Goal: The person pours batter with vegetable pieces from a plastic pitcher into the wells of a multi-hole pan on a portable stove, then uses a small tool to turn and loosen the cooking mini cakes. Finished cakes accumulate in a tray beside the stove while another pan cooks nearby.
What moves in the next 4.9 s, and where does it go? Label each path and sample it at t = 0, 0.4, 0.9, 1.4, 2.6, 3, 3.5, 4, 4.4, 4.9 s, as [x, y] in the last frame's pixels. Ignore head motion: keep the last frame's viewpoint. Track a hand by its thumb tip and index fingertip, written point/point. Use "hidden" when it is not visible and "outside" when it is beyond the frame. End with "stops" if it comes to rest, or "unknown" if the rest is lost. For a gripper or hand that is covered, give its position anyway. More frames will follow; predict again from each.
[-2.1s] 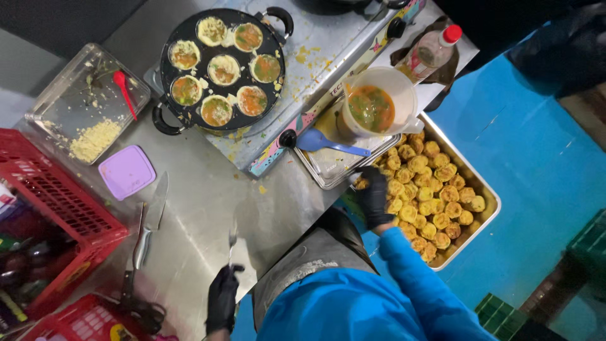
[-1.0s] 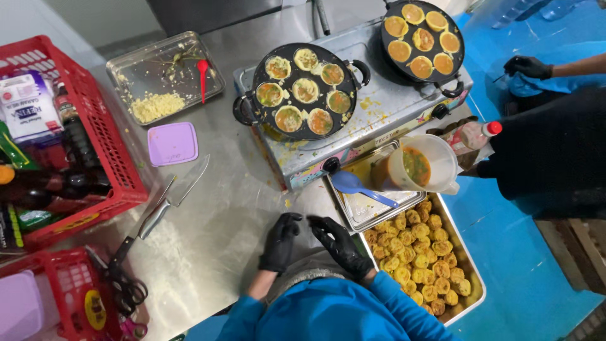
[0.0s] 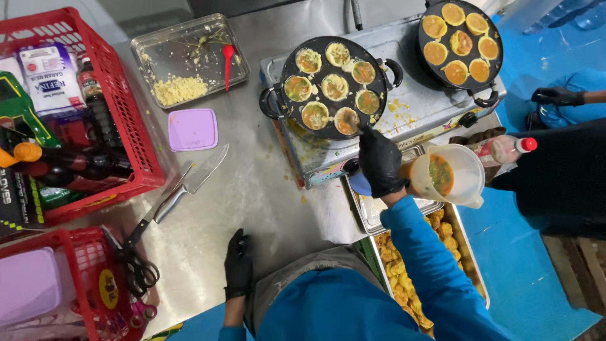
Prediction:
metal fork: [359, 130] [345, 138] [358, 138] [361, 135] [347, 138] [352, 138] [344, 141] [350, 139] [335, 142] [342, 139]
left hand: [250, 242]/[241, 229] [238, 239]/[230, 227] [235, 239]/[227, 227] [232, 237]/[225, 225] stops
right hand: [360, 140]/[359, 130] [355, 146]/[351, 133] [353, 157]/[354, 136] [367, 150]/[361, 138] [350, 158]/[346, 142] [352, 160]/[352, 143] [346, 165]/[350, 143] [346, 164]/[352, 140] [338, 165]/[337, 145] [341, 162]/[343, 140]

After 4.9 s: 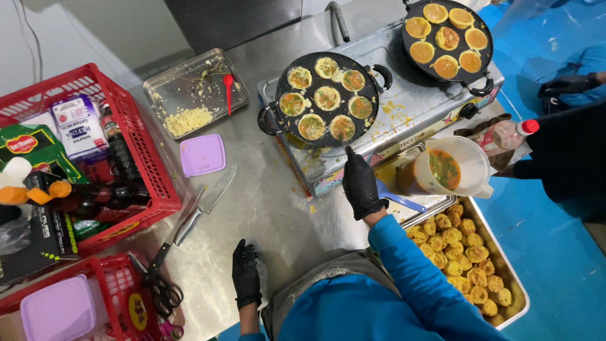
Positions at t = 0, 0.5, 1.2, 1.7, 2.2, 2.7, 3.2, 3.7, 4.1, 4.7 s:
metal fork: [346, 144] [341, 151] [350, 139] [372, 119] [386, 94] [383, 83] [369, 64] [358, 72] [360, 61] [352, 58]
left hand: [251, 251]/[244, 239] [253, 250]/[245, 239] [249, 250]/[241, 239] [249, 248]/[242, 238] [248, 248]/[242, 238] [241, 247]/[236, 238] [244, 244]/[237, 234] [241, 247]/[235, 238] [236, 246]/[230, 238] [236, 244]/[229, 237]
right hand: [348, 166]/[347, 145] [348, 177]/[347, 154] [351, 161]/[350, 139] [378, 134]/[371, 122] [398, 101]/[393, 92] [392, 90]/[388, 82] [379, 68]/[373, 63] [368, 74]/[363, 68] [370, 65]/[366, 61] [355, 60]/[352, 54]

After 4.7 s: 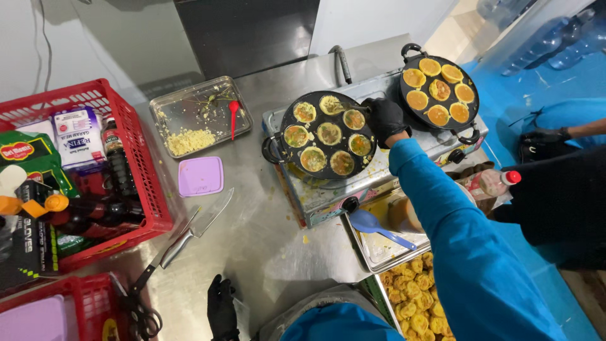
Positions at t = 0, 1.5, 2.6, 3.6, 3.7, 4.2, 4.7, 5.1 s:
metal fork: [358, 107] [329, 118] hidden [343, 125] [340, 130] [342, 131] hidden hidden
left hand: [227, 279]/[220, 270] [222, 285]/[214, 275] stops
right hand: [361, 110]/[358, 104] [341, 118]/[335, 112] [339, 155]/[334, 146] [343, 122]/[352, 118] [348, 124]/[354, 123] [350, 131]/[343, 126] [336, 121]/[340, 113] [350, 116]/[357, 115]

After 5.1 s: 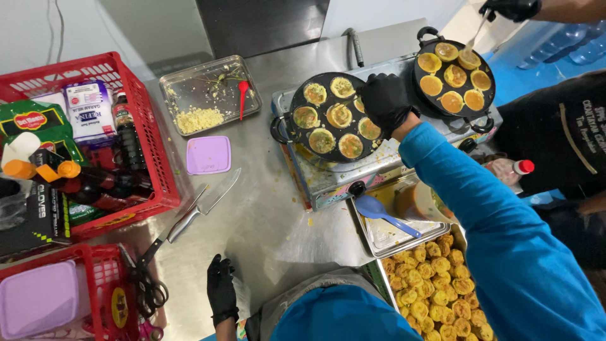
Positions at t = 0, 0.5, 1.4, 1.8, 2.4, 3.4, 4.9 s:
metal fork: hidden hidden [354, 99] [355, 104] [366, 112] [362, 99] [373, 97]
right hand: [360, 92]/[368, 91] [366, 113]/[368, 111] [365, 111]/[364, 107] [362, 102]/[366, 100] [375, 116]/[371, 106] [374, 97]/[366, 92] [385, 106]/[379, 93]

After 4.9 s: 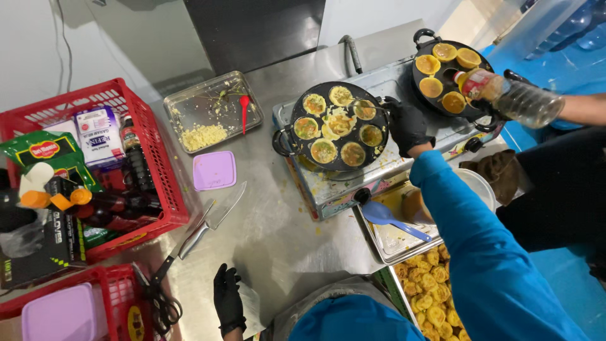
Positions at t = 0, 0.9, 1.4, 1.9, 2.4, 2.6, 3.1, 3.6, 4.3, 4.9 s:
metal fork: [376, 108] [377, 115] [373, 131] [365, 145] [372, 148] [373, 138] [366, 133] hidden hidden [366, 120]
right hand: [389, 116]/[381, 104] [392, 118]/[384, 107] [382, 140]/[372, 130] [377, 155]/[366, 143] [380, 155]/[370, 145] [381, 152]/[372, 139] [366, 140]/[363, 130] [372, 122]/[371, 121] [364, 115]/[367, 116] [377, 121]/[369, 116]

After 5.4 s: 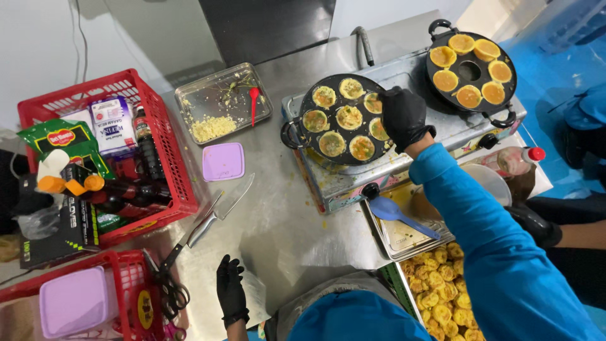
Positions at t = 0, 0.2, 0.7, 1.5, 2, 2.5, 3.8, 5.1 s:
metal fork: [364, 97] [359, 91] [294, 195] [263, 265] [270, 260] [270, 258] [352, 117] [350, 97]
metal spoon: hidden hidden hidden hidden hidden hidden [409, 107] [379, 99]
mini vegetable cake: [348, 117] [348, 117] [348, 117] [348, 117] [348, 117] [348, 117] [348, 117] [355, 104]
left hand: [233, 263]/[228, 254] [233, 263]/[228, 253] [296, 225]/[306, 217] [268, 273]/[277, 267] [273, 267]/[282, 262] [274, 265]/[283, 258] [337, 131]/[335, 127] [340, 105]/[340, 106]
right hand: [382, 102]/[381, 102] [368, 92]/[367, 89] [327, 215]/[321, 207] [427, 239]/[432, 233] [429, 234]/[431, 225] [386, 229]/[390, 228] [415, 108]/[416, 105] [394, 101]/[391, 97]

